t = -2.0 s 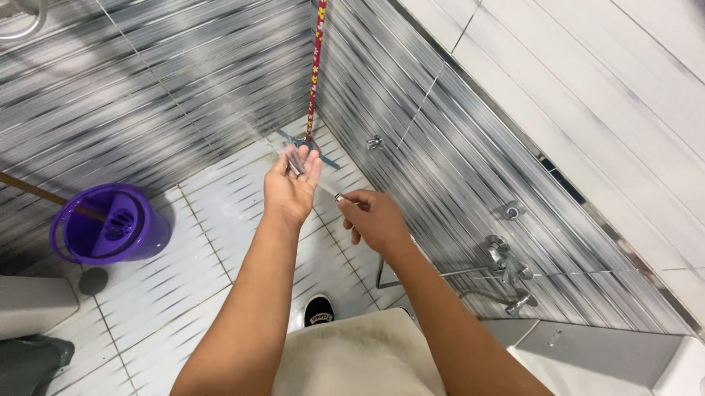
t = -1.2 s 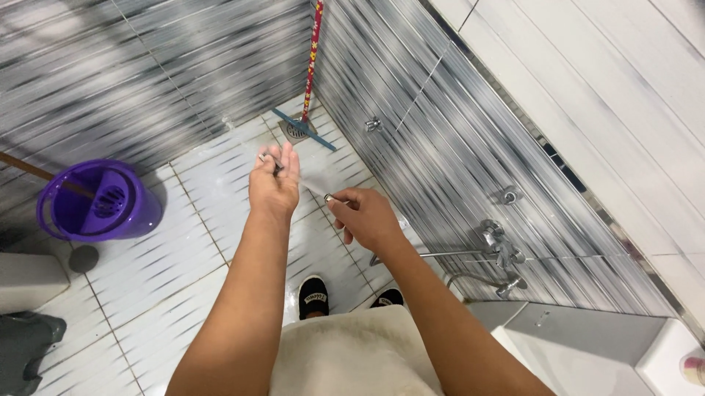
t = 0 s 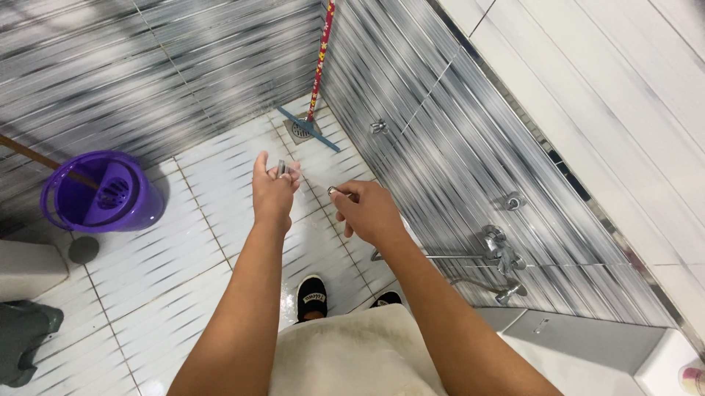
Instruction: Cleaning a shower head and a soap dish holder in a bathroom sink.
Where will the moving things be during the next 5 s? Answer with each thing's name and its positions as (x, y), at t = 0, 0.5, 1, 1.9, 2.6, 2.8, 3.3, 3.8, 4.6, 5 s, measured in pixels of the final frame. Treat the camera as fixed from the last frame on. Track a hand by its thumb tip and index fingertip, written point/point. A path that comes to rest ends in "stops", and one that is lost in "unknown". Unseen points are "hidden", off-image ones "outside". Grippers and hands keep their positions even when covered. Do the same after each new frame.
flexible metal shower hose: (334, 191) (335, 197) (335, 204) (330, 212) (326, 211) (326, 212) (327, 208) (330, 213) (332, 217) (323, 220)
small chrome tube: (281, 169) (280, 177) (278, 179) (264, 183) (262, 185) (266, 184) (271, 185) (263, 190) (255, 192) (274, 206)
left hand: (288, 176)/(265, 153) (284, 185)/(261, 156) (284, 188)/(261, 161) (262, 184)/(259, 174) (260, 187)/(258, 175) (263, 186)/(263, 174) (280, 192)/(269, 171) (270, 194)/(262, 177) (259, 193)/(256, 180) (267, 194)/(271, 183)
right hand: (331, 196)/(331, 200) (332, 201)/(332, 206) (332, 207)/(332, 212) (328, 216)/(328, 225) (326, 215)/(325, 222) (325, 215)/(325, 221) (326, 212)/(327, 220) (329, 216)/(328, 222) (330, 222)/(330, 229) (321, 223)/(323, 232)

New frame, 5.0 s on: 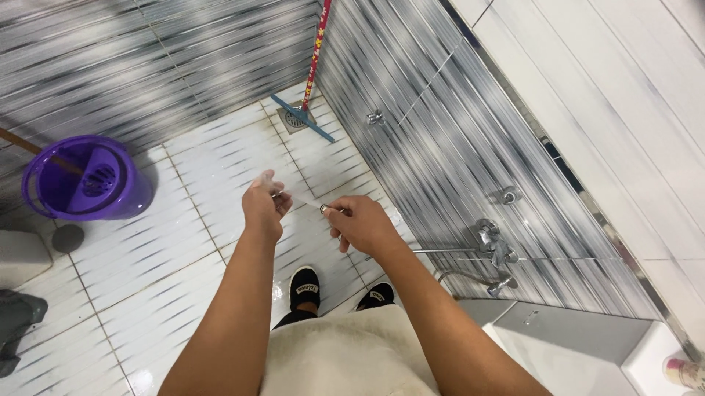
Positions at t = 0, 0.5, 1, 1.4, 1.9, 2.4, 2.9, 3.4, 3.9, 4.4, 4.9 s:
flexible metal shower hose: (326, 209) (327, 211) (330, 204) (339, 202) (345, 198) (355, 196) (368, 215) (355, 212) (355, 212) (363, 216) (366, 218)
small chrome tube: (275, 195) (263, 187) (273, 181) (282, 176) (286, 189) hidden hidden hidden hidden hidden hidden
left hand: (268, 182)/(272, 171) (260, 182)/(266, 174) (280, 185)/(272, 167) (291, 184)/(265, 164) (289, 188)/(293, 183) (353, 221)/(366, 217) (368, 222)/(374, 223) (353, 221)/(362, 225) (353, 222)/(363, 226) (358, 222)/(367, 227) (360, 222)/(368, 229)
right hand: (324, 212)/(326, 220) (326, 215)/(328, 224) (329, 207)/(329, 217) (336, 205)/(335, 204) (343, 202)/(341, 204) (352, 199)/(354, 208) (378, 213)/(382, 210) (439, 277)/(457, 259) (435, 283)/(451, 259) (439, 272)/(453, 264) (471, 257)/(460, 268)

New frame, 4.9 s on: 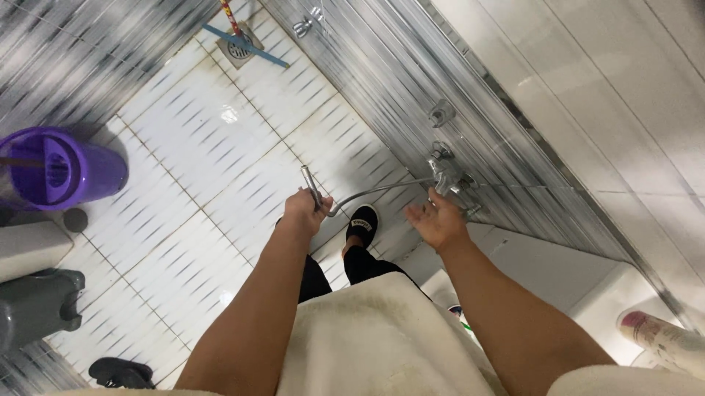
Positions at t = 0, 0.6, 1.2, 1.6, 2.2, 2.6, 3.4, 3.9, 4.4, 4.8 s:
flexible metal shower hose: (311, 184) (357, 185) (436, 198) (453, 211) (460, 213) (458, 212) (449, 206) (404, 181) (312, 186) (312, 181)
small chrome tube: hidden hidden hidden (428, 189) (419, 181) (418, 183) (420, 187) (370, 193) (324, 199) (291, 203)
chrome shower faucet lever: (442, 184) (596, 163) (596, 163) (596, 163) (596, 163) (596, 163) (596, 163) (596, 163) (433, 182) (427, 189)
left hand: (306, 191)/(316, 196) (351, 193)/(353, 195) (417, 198)/(416, 202) (429, 197)/(426, 199) (427, 187)/(428, 185) (425, 188)/(428, 189) (427, 190)/(431, 189) (394, 187)/(398, 185) (309, 200)/(318, 202) (297, 202)/(304, 202)
right hand: (433, 191)/(428, 200) (396, 201)/(396, 197) (442, 198)/(430, 201) (463, 210)/(449, 214) (475, 207)/(460, 213) (471, 207)/(458, 213) (459, 203)/(446, 207) (407, 179)/(402, 183) (400, 218)/(424, 187) (399, 231)/(418, 199)

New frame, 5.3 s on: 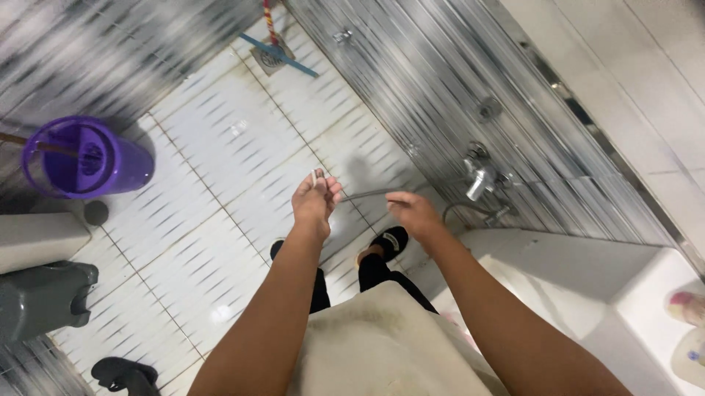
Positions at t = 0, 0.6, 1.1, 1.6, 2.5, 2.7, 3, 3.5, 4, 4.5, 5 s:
flexible metal shower hose: (344, 198) (198, 287) hidden hidden hidden hidden hidden hidden hidden hidden hidden
small chrome tube: (315, 178) (123, 210) outside outside outside outside outside outside outside outside outside
left hand: (319, 178)/(323, 172) (129, 211)/(135, 195) outside outside outside outside outside outside outside outside outside
right hand: (389, 207)/(387, 198) (136, 208)/(137, 201) outside outside outside outside outside outside outside outside outside

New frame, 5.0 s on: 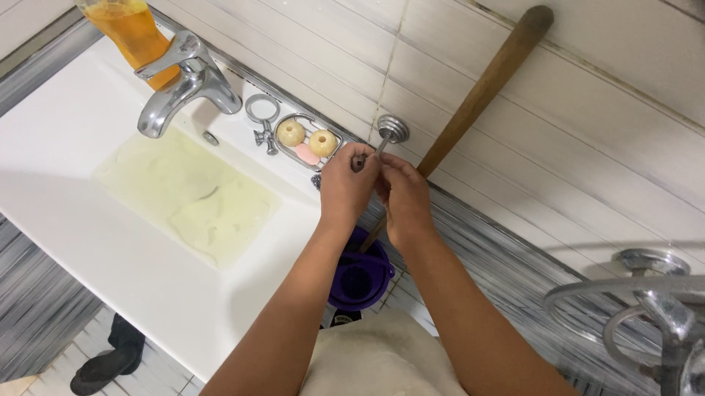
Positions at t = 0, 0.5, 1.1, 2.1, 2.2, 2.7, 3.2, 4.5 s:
small chrome tube: (382, 144) (383, 128) stops
small chrome tube: (358, 164) (338, 176) (315, 190) outside (4, 256) (68, 177) (91, 126) (98, 8)
left hand: (374, 157)/(372, 158) (384, 137)/(388, 148) (300, 187)/(300, 179) outside outside (44, 170)/(71, 167) (87, 126)/(102, 120) outside
right hand: (387, 167)/(377, 156) (401, 172)/(394, 160) (318, 206)/(313, 205) outside/(15, 274) (3, 265)/(18, 264) (63, 178)/(72, 179) (106, 142)/(118, 138) (111, 64)/(116, 65)

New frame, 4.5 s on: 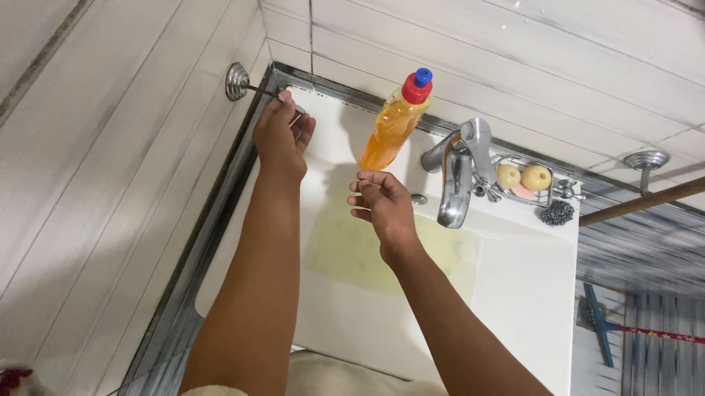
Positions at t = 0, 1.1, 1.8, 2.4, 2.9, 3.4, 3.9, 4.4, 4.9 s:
small chrome tube: (293, 107) (291, 106) (263, 94) (245, 84) stops
chrome wire soap dish with soaps: (523, 181) (523, 181) (523, 181) (523, 181) (523, 181) (523, 181) (523, 181) (522, 187) (547, 221)
left hand: (287, 96)/(291, 94) (284, 95)/(290, 102) (251, 93)/(263, 94) (358, 206)/(364, 202) (472, 247)/(475, 245) (485, 186)/(479, 171) (486, 171)/(480, 169) (494, 178)/(493, 171) (516, 208)/(520, 195)
right hand: (365, 183)/(359, 179) (365, 187)/(357, 183) (365, 193)/(358, 188) (399, 244)/(387, 240) (526, 264)/(517, 257) (584, 257)/(574, 246) (578, 208)/(569, 203) (587, 211)/(577, 207) (618, 245)/(607, 236)

